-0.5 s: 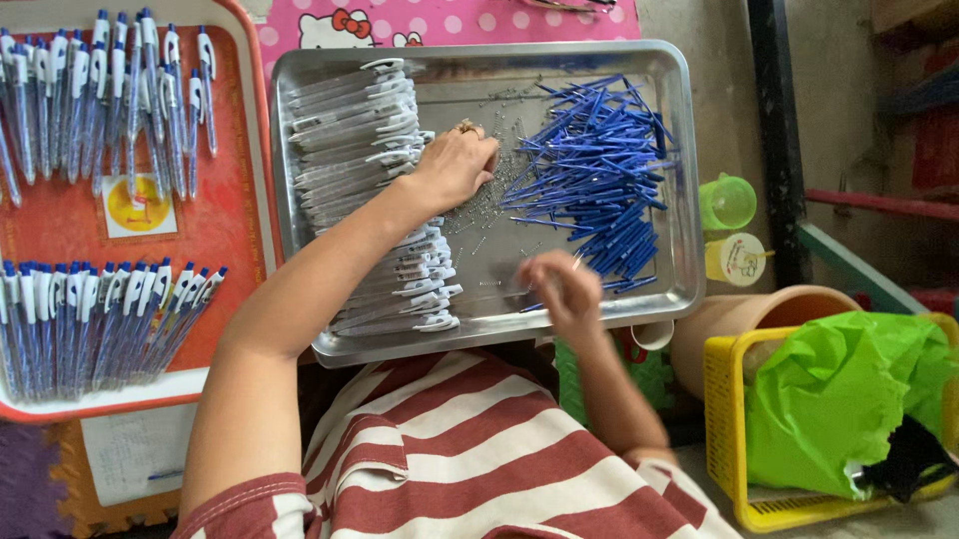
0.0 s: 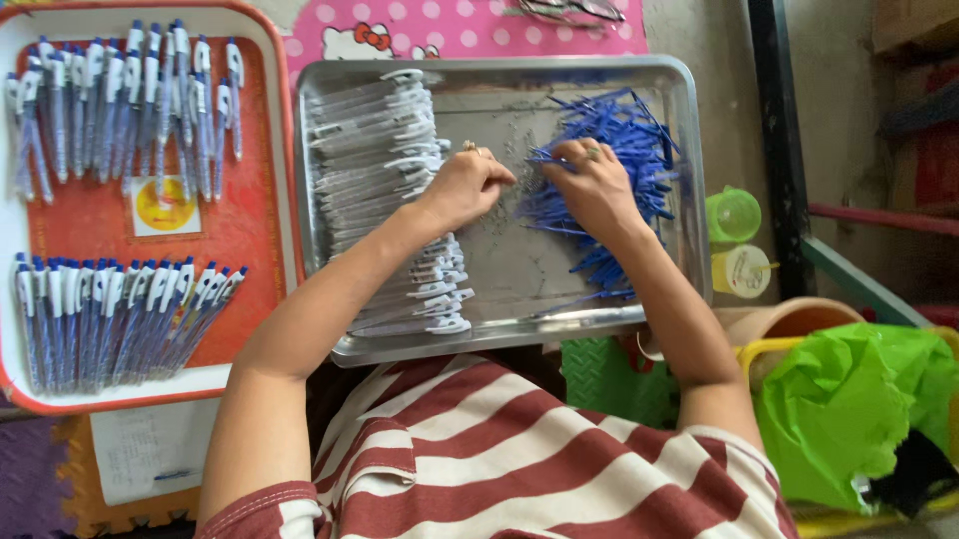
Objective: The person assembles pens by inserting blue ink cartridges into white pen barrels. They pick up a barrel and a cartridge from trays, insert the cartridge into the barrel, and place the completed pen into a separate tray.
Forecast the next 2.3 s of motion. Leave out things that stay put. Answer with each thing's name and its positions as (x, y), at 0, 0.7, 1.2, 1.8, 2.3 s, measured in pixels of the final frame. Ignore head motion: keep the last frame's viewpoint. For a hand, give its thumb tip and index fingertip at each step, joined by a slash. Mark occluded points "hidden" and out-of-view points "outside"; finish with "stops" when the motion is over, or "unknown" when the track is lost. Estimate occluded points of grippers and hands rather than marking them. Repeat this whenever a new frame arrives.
blue ink cartridge: hidden (605, 195) (557, 229) (511, 207) (578, 164)
small metal spring: hidden hidden (474, 245) (484, 225) hidden
left hand: (496, 181)/(511, 181) (428, 214)/(436, 201) (459, 254)/(459, 239) (478, 235)/(470, 190) (383, 172)/(387, 173)
right hand: (555, 169)/(547, 175) (592, 203)/(580, 195) (565, 236)/(550, 229) (531, 197)/(515, 196) (602, 162)/(593, 149)

